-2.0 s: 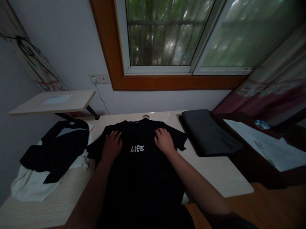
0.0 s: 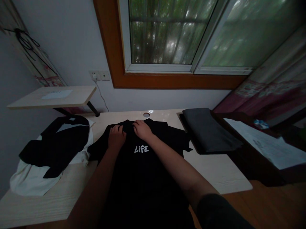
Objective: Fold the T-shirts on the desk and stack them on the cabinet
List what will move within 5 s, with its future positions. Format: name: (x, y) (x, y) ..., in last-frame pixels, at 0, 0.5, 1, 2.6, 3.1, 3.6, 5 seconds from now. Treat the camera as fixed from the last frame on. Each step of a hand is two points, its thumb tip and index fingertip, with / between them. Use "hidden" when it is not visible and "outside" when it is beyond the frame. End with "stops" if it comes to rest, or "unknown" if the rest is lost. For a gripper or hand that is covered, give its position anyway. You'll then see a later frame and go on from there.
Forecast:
left hand: (123, 132)/(123, 126) (122, 131)/(120, 126) (112, 132)/(112, 128) (80, 138)/(82, 134) (88, 141)/(94, 137) unknown
right hand: (134, 127)/(133, 125) (132, 126)/(131, 121) (134, 126)/(133, 122) (150, 128)/(147, 126) stops

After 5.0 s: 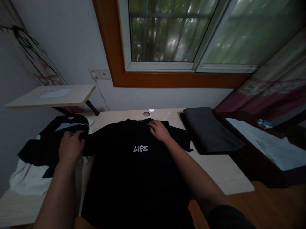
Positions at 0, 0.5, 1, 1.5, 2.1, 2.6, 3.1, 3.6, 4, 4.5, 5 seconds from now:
black T-shirt with white LIFE print: (137, 170) (138, 170) (140, 168) (141, 166) (140, 166) (140, 166) (137, 165) stops
left hand: (83, 138)/(83, 132) (117, 125)/(117, 123) (123, 120)/(124, 121) (121, 118)/(122, 119) (129, 125)/(130, 120) (129, 125)/(129, 119) (124, 124)/(123, 118) (122, 124)/(122, 118) unknown
right hand: (151, 128)/(147, 125) (150, 127)/(148, 124) (148, 122)/(147, 119) (146, 123)/(146, 121) (145, 123)/(145, 119) (145, 124)/(145, 119) (163, 123)/(161, 120) (175, 128)/(179, 123) (179, 120)/(179, 115) (180, 123)/(178, 120) (160, 123)/(158, 121)

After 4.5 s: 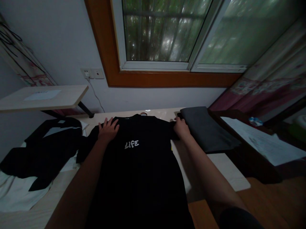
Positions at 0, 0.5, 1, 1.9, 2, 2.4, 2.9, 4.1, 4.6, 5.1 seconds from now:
black T-shirt with white LIFE print: (134, 168) (134, 168) (135, 167) (136, 169) (136, 170) (136, 170) (138, 174) (137, 171) stops
right hand: (177, 124)/(175, 120) (158, 124)/(155, 121) (147, 122)/(148, 116) (155, 128)/(154, 123) (156, 129)/(155, 125) (157, 137)/(157, 135) (162, 146)/(162, 145) (155, 127)/(152, 123) stops

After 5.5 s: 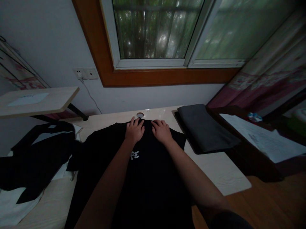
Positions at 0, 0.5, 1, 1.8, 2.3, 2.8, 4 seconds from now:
left hand: (144, 127)/(144, 121) (142, 127)/(142, 120) (134, 129)/(137, 124) (124, 128)/(128, 125) (126, 128)/(128, 124) (115, 132)/(116, 127) (110, 131)/(109, 123)

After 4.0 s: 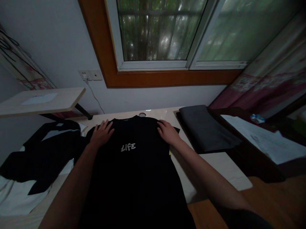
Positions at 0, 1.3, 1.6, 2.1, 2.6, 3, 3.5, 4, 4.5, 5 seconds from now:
left hand: (113, 130)/(112, 123) (168, 151)/(170, 144) (164, 153)/(168, 147) (160, 144)/(161, 136) (147, 125)/(149, 122) (147, 133)/(142, 123) (140, 131)/(142, 123) (145, 140)/(147, 133) (126, 136)/(127, 128) (115, 138)/(115, 131)
right hand: (159, 128)/(158, 122) (170, 128)/(167, 123) (170, 127)/(169, 121) (171, 123)/(173, 123) (158, 125)/(153, 121) (163, 143)/(161, 139) (171, 146)/(166, 145) (159, 139)/(154, 135) (141, 131)/(144, 123) (147, 131)/(147, 125)

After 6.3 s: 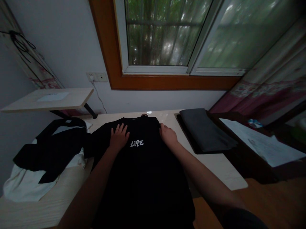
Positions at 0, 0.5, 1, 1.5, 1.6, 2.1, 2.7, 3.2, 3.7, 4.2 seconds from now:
black T-shirt with white LIFE print: (140, 167) (144, 166) (143, 165) (142, 161) (143, 161) (141, 158) stops
left hand: (129, 133)/(128, 126) (129, 132)/(128, 126) (128, 128)/(124, 122) (127, 126)/(125, 120) (127, 127)/(125, 121) (120, 132)/(120, 126) (102, 131)/(102, 125) (95, 135)/(95, 129) (97, 127)/(94, 122) (104, 127)/(106, 121)
right hand: (161, 130)/(162, 128) (164, 127)/(165, 126) (151, 125)/(153, 119) (150, 125)/(153, 119) (150, 125)/(153, 119) (152, 127)/(155, 121) stops

